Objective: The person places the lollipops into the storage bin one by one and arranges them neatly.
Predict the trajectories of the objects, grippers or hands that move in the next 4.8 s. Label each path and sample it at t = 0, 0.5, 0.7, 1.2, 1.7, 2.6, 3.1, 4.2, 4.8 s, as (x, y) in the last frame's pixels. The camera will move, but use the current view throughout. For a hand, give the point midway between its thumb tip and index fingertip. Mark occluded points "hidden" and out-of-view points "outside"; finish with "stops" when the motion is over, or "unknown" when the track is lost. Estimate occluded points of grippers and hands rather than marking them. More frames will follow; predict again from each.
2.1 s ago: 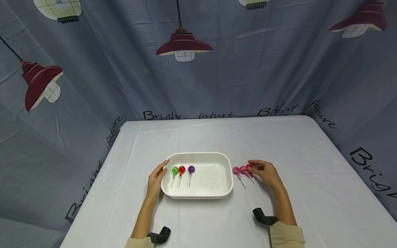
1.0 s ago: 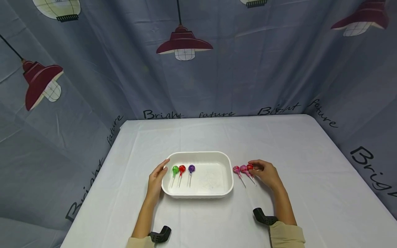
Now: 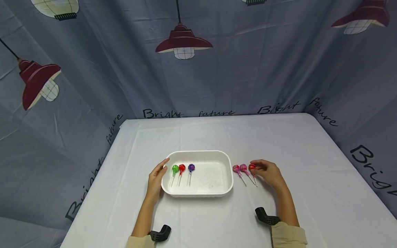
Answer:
red lollipop: (252, 169) (254, 169) (254, 167) (247, 164) (242, 162) (219, 155) (203, 159) (198, 167) (198, 168)
right hand: (256, 167) (258, 166) (257, 165) (251, 161) (246, 159) (223, 153) (207, 156) (202, 166) (202, 166)

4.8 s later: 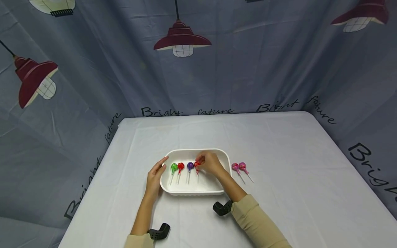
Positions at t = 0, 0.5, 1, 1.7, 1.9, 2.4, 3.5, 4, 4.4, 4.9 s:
pink lollipop: (244, 168) (244, 168) (244, 168) (244, 168) (244, 168) hidden (244, 168) (245, 167) (244, 164) (235, 156)
right hand: (201, 165) (201, 166) (201, 165) (202, 161) (206, 158) (228, 146) (244, 165) (245, 165) (246, 161) (237, 152)

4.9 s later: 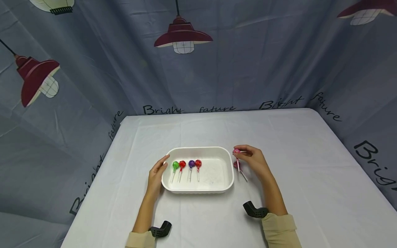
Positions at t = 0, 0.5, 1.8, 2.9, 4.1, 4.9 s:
pink lollipop: (237, 154) (225, 150) (204, 160) (206, 165) stops
right hand: (239, 151) (229, 147) (207, 157) (209, 164) (209, 165) (212, 162)

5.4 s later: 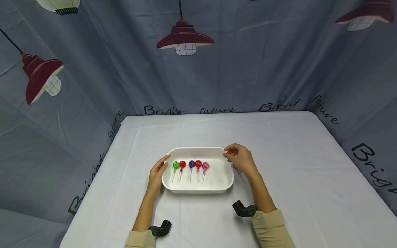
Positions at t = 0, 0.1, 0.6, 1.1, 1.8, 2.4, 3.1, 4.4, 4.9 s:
pink lollipop: (238, 167) (238, 167) (238, 167) (238, 167) (239, 160) (234, 154) (221, 153) (211, 163) (211, 164)
right hand: (230, 152) (234, 152) (242, 160) (242, 165) (241, 156) (238, 151) (225, 149) (215, 159) (216, 161)

